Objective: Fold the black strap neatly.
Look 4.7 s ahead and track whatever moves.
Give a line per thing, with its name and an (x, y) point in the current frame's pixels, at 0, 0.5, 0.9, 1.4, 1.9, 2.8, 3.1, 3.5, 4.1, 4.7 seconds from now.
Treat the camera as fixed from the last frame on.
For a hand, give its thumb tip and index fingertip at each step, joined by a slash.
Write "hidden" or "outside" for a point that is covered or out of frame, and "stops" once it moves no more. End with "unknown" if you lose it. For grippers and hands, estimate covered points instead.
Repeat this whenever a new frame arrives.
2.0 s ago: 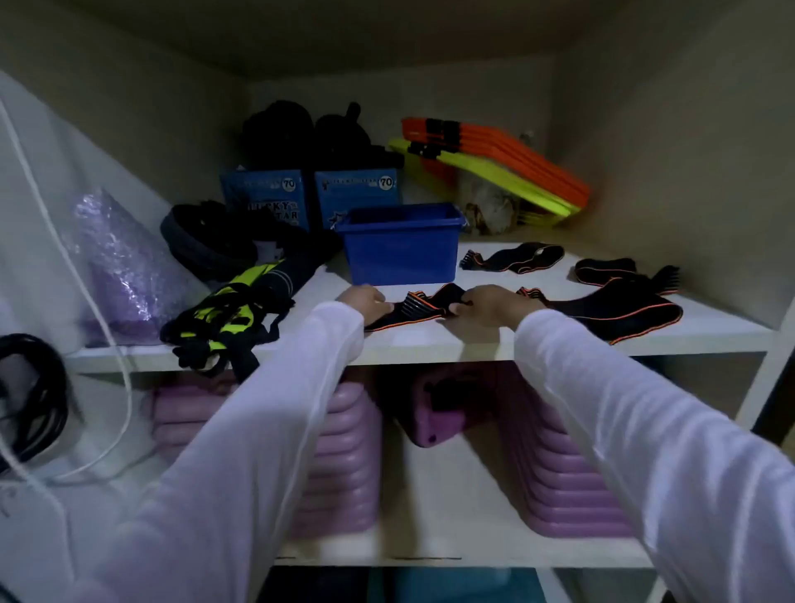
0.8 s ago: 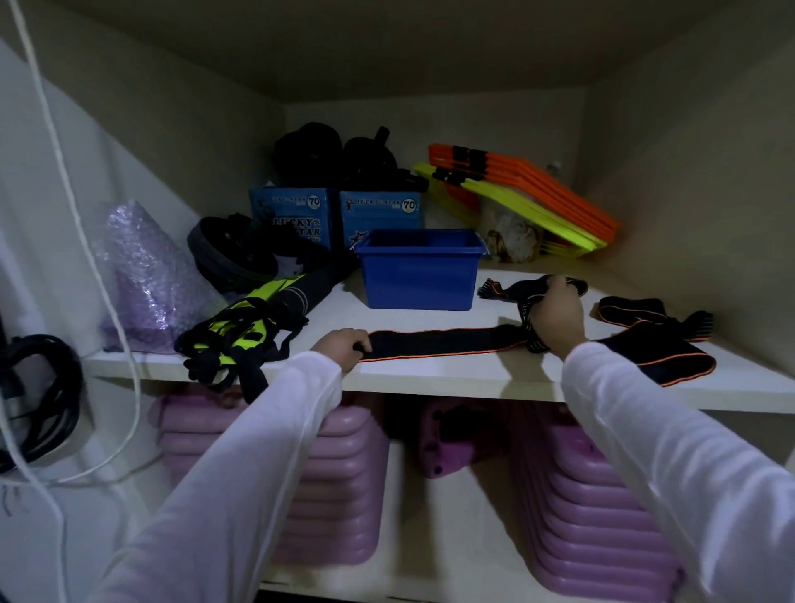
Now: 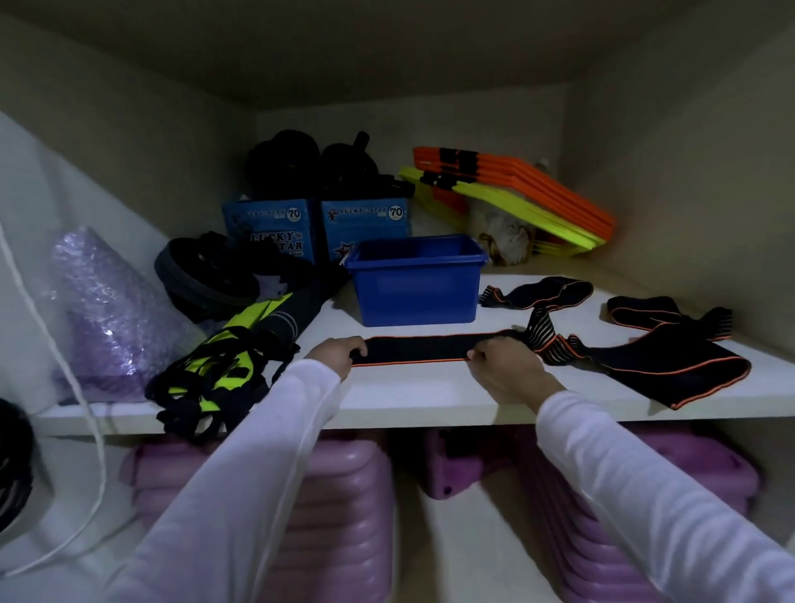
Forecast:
black strap with orange edges: (671, 364) (671, 364) (671, 364) (671, 364) (701, 357) (662, 378) (593, 372) (503, 370) (443, 373) (443, 359)
left hand: (341, 355)/(360, 351) (322, 351)/(346, 350) (329, 351)/(349, 349) (418, 316)/(427, 314) (607, 377)/(613, 383) (630, 408)/(587, 391) (518, 407)/(500, 382) (416, 406)/(413, 386) (357, 372)/(330, 370) (343, 351)/(313, 334)
right hand: (470, 349)/(483, 368) (507, 337)/(521, 345) (514, 341)/(528, 348) (557, 307)/(565, 297) (614, 370)/(622, 375) (716, 310)/(700, 312) (674, 319)/(686, 321) (624, 327)/(665, 350) (550, 351)/(558, 347) (551, 334)/(556, 337)

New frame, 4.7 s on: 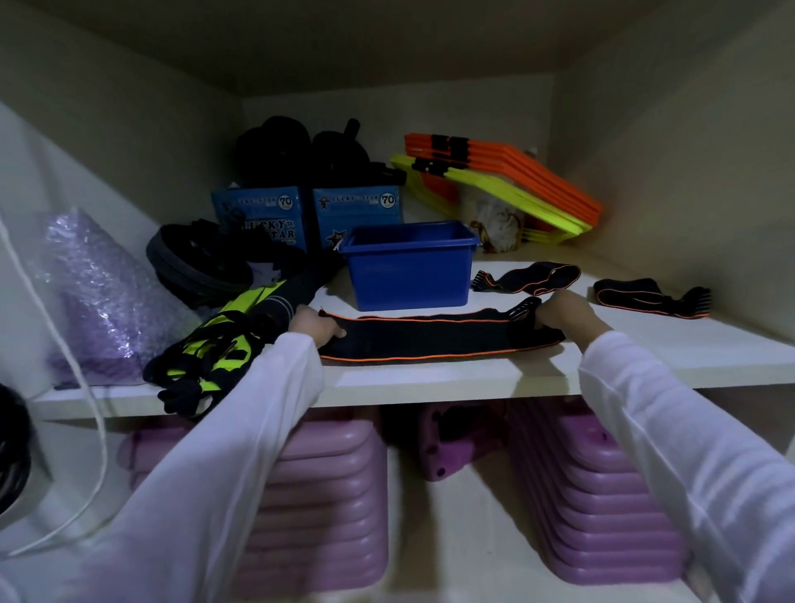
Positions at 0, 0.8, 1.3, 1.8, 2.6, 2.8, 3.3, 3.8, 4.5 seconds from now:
black strap with orange edges: (425, 320) (425, 320) (425, 320) (414, 324) (505, 323) (525, 315) (530, 316) (531, 315) (522, 316)
black strap with orange edges: (437, 339) (425, 317) (425, 322) (422, 323) (512, 324) (537, 315) (546, 316) stops
left hand: (340, 333)/(309, 317) (340, 317)/(313, 305) (343, 325)/(317, 310) (332, 315)/(312, 313) (438, 318)/(415, 322) (450, 321)/(433, 320) (488, 336)/(493, 338) (498, 363)/(527, 350) (504, 332)/(513, 331)
right hand: (541, 313)/(546, 317) (513, 289)/(521, 292) (506, 296)/(523, 300) (468, 302)/(475, 287) (528, 311)/(535, 313) (487, 322)/(499, 325) (550, 330)/(548, 327) (534, 349)/(531, 347) (523, 347)/(530, 328)

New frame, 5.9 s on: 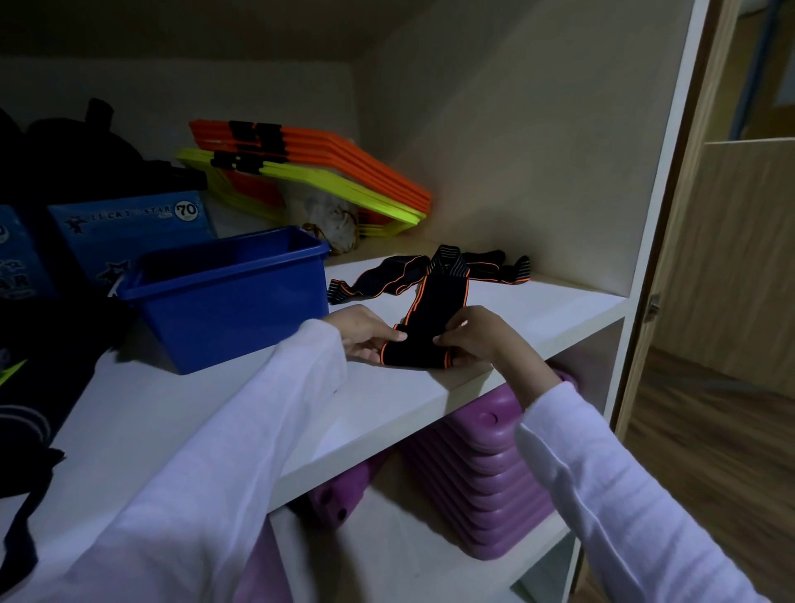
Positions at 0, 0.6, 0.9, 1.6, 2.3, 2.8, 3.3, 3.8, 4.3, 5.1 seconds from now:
left hand: (406, 339)/(398, 343) (401, 333)/(419, 324) (396, 363)/(423, 328) (412, 321)/(414, 320) (413, 314)/(404, 306) (408, 315)/(414, 309) (401, 338)/(415, 306) (405, 339)/(418, 307) (411, 322)/(415, 310) (414, 292)/(420, 300)
right hand: (435, 339)/(442, 335) (414, 359)/(427, 333) (428, 356)/(426, 325) (443, 309)/(459, 331) (451, 310)/(445, 302) (424, 342)/(432, 305) (437, 336)/(433, 304) (441, 335)/(433, 306) (441, 329)/(436, 305) (452, 301)/(448, 306)

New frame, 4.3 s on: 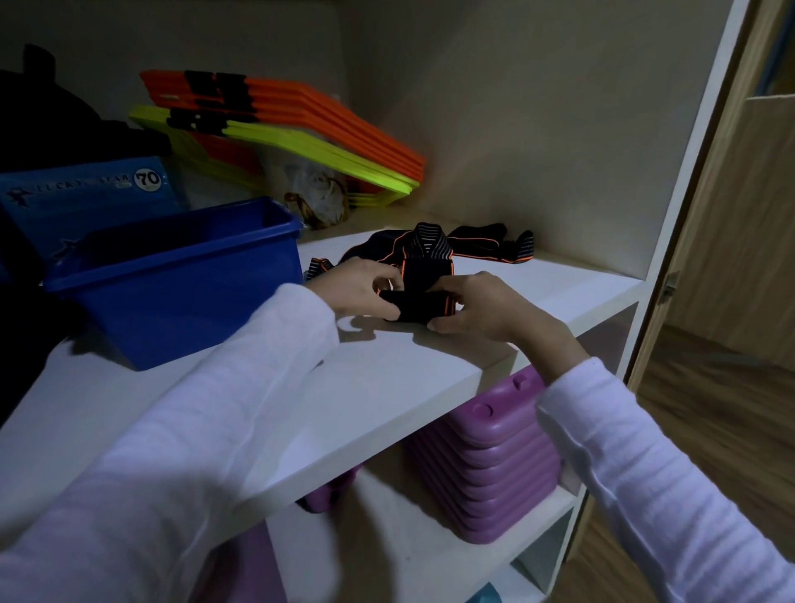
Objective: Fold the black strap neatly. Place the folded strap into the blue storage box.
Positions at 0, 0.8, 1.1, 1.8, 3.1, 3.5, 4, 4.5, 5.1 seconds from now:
black strap with orange edges: (421, 300) (419, 290) (421, 290) (420, 290) (420, 281) (413, 280) (295, 202) (140, 208) hidden
black strap with orange edges: (422, 296) (420, 286) (422, 286) (421, 286) (421, 277) (414, 277) (296, 199) (143, 204) hidden
left hand: (395, 310)/(401, 296) (401, 275)/(407, 284) (404, 280)/(401, 289) (408, 283)/(416, 273) (411, 279)/(403, 277) (401, 284)/(408, 275) (276, 202)/(279, 189) (43, 235)/(47, 252) (50, 249)/(57, 256)
right hand: (430, 319)/(424, 290) (443, 285)/(439, 290) (447, 282)/(454, 294) (429, 302)/(424, 277) (429, 258)/(432, 273) (426, 271)/(418, 268) (310, 191)/(307, 193) (150, 175)/(161, 175) (154, 266)/(165, 272)

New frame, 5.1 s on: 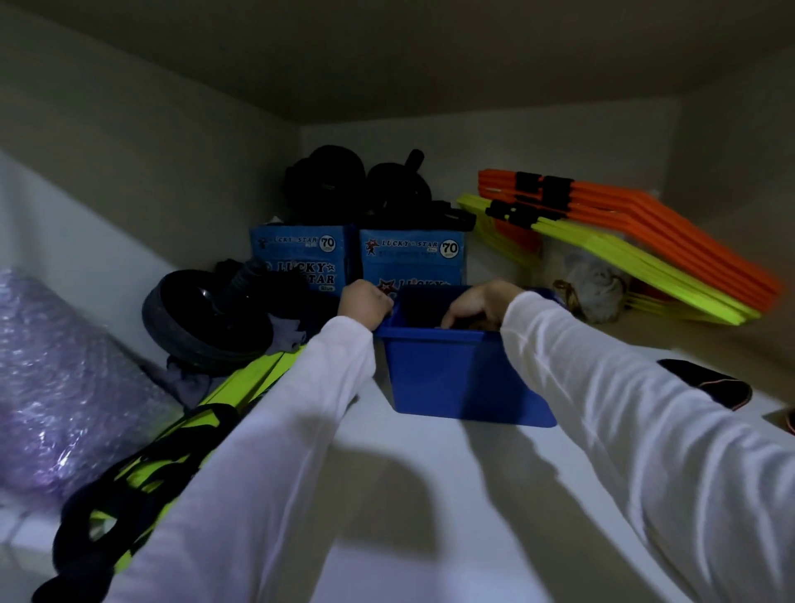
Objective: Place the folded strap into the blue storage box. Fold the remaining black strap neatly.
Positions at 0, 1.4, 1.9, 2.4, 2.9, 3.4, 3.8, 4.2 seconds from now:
black strap with orange edges: (702, 382) (702, 382) (702, 382) (680, 400) (716, 447) outside (749, 504) outside
left hand: (384, 299)/(384, 303) (377, 300)/(389, 306) (631, 391)/(630, 388) (632, 469)/(633, 453) (619, 472)/(621, 460) (635, 503)/(644, 497) (685, 523)/(691, 454) (643, 523)/(619, 514)
right hand: (439, 331)/(444, 338) (467, 309)/(473, 315) (646, 292)/(646, 314) (630, 399)/(620, 390) (628, 442)/(637, 442) (659, 453)/(665, 452) (762, 416)/(723, 395) outside

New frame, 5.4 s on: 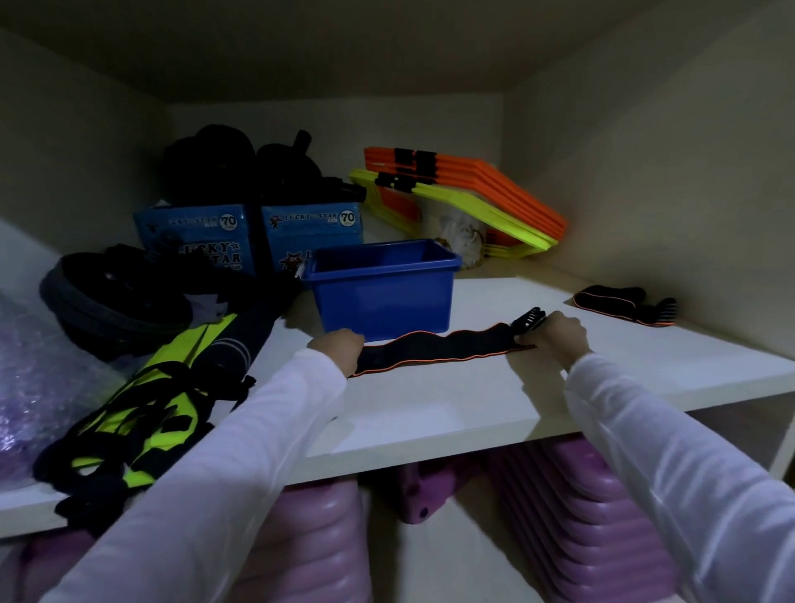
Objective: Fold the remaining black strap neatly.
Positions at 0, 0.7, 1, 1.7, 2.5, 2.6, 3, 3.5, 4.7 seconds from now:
black strap with orange edges: (624, 305) (625, 298) (628, 299) (623, 335) (629, 315) (602, 312) (585, 346) (592, 350) (433, 384)
left hand: (345, 354)/(356, 351) (566, 364)/(567, 356) (565, 366)/(568, 357) (561, 375)/(562, 362) (524, 370)/(527, 363) (509, 354)/(513, 351) (477, 315)/(483, 321) (500, 333)/(505, 332) (352, 379)/(360, 368)
right hand: (516, 335)/(545, 331) (619, 323)/(626, 314) (623, 318)/(626, 316) (645, 324)/(644, 322) (632, 287)/(635, 274) (607, 290)/(613, 262) (521, 321)/(525, 341) (541, 350)/(553, 334) (519, 355)/(545, 343)

